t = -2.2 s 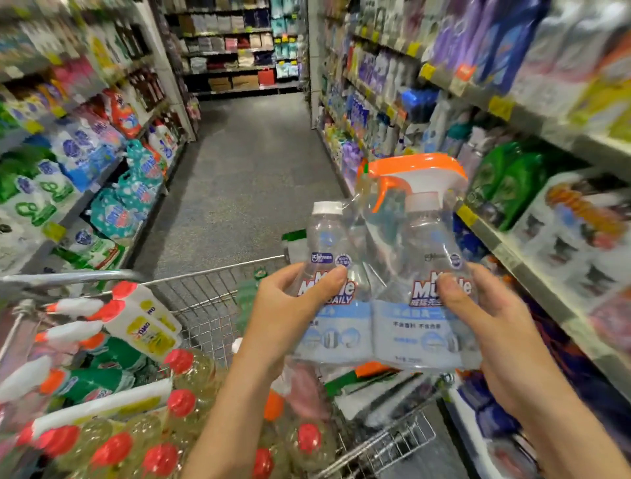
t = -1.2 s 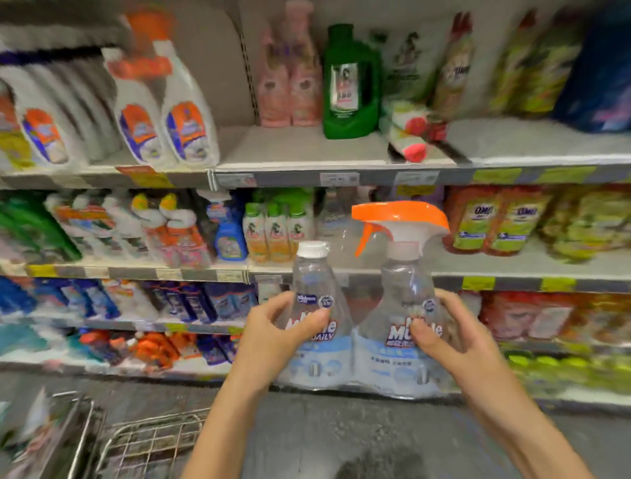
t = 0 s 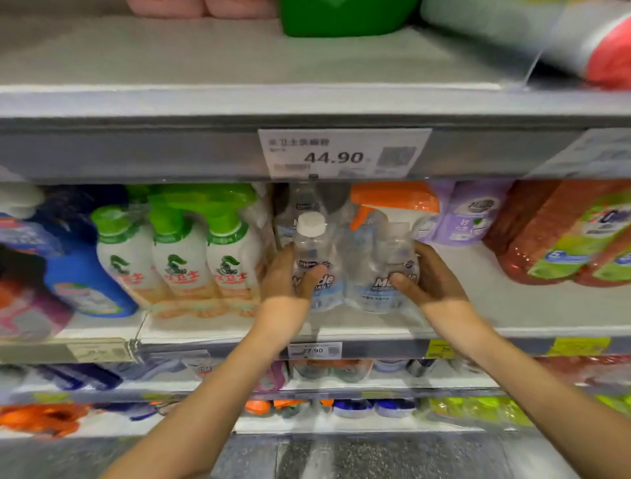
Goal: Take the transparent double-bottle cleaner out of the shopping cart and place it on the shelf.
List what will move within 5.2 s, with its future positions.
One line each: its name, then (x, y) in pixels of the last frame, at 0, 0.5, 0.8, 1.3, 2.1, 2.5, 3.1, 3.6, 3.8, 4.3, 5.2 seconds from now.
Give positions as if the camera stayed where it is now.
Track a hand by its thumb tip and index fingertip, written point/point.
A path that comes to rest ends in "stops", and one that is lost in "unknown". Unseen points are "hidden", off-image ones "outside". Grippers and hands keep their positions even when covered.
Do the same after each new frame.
clear Mr Muscle twin pack with orange trigger: (355, 259) (349, 245) (345, 228) (345, 223) (363, 263) stops
left hand: (317, 266)/(310, 254) (308, 270)/(291, 233) (299, 254)/(285, 215) (323, 239)/(286, 209) unknown
right hand: (389, 278)/(393, 247) (370, 279)/(380, 241) (366, 260)/(378, 223) (364, 263)/(396, 225) unknown

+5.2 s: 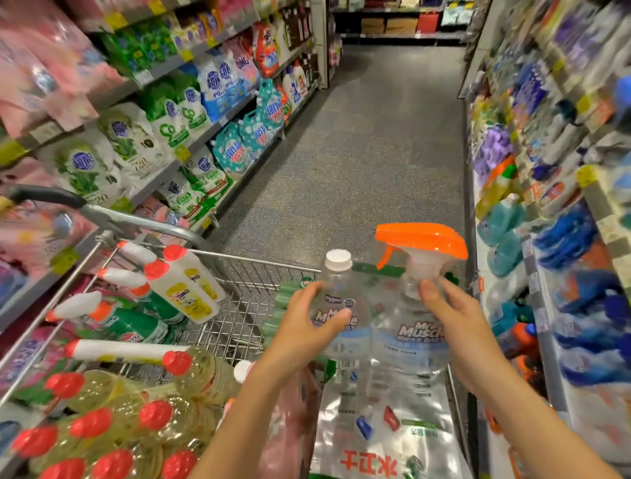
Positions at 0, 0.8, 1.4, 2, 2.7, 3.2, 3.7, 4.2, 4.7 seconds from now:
clear Mr Muscle twin pack with orange trigger: (380, 311) (395, 300) outside hidden hidden hidden hidden hidden hidden
left hand: (352, 310)/(339, 281) (344, 282)/(352, 284) outside unknown
right hand: (419, 284)/(399, 279) (470, 306)/(455, 313) unknown

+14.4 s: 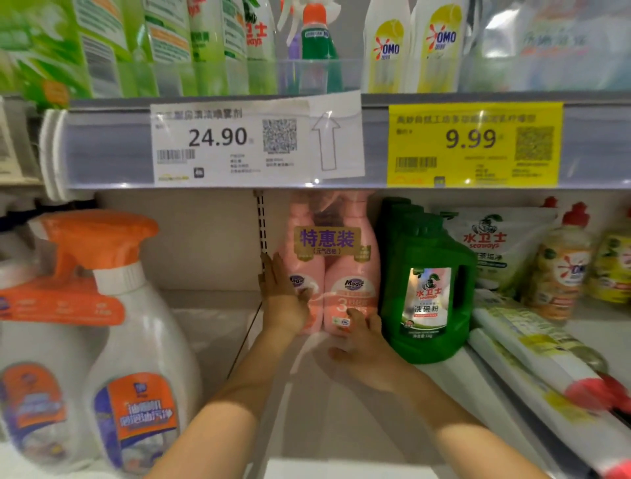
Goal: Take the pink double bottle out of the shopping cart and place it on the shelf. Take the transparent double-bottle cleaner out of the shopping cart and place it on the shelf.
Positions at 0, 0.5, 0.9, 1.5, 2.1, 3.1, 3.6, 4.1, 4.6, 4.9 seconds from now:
left hand: (309, 284)/(272, 253) (322, 325)/(314, 290) (313, 439)/(331, 413) unknown
right hand: (326, 346)/(348, 302) (333, 355)/(336, 319) (351, 438)/(340, 422) unknown

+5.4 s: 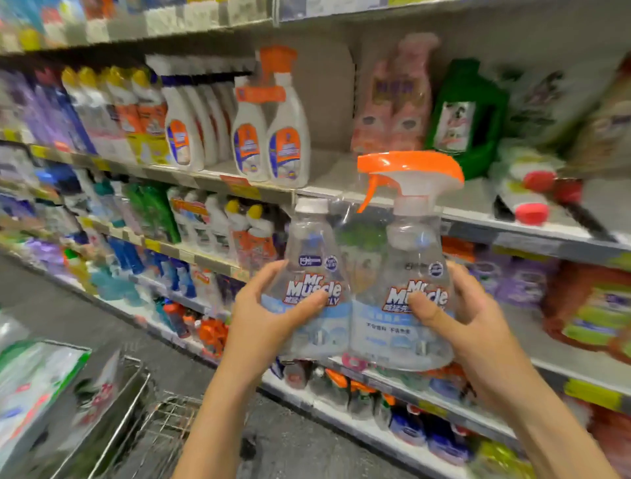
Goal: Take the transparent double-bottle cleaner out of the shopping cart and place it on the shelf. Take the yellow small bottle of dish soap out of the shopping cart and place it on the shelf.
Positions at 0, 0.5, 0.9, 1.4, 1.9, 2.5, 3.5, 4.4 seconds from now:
clear Mr Muscle twin pack with orange trigger: (363, 277) (454, 279) (431, 283) (431, 286) (431, 291) (431, 283) hidden hidden
left hand: (338, 304)/(307, 267) (422, 293)/(408, 262) (403, 292)/(393, 273) (406, 295)/(402, 283) (402, 296)/(396, 275) (411, 290)/(403, 285) (87, 419)/(90, 401) outside
right hand: (414, 293)/(408, 259) (490, 301)/(492, 278) (447, 303)/(457, 287) (449, 312)/(455, 295) (446, 315)/(457, 303) (453, 303)/(464, 298) (132, 414)/(128, 404) outside

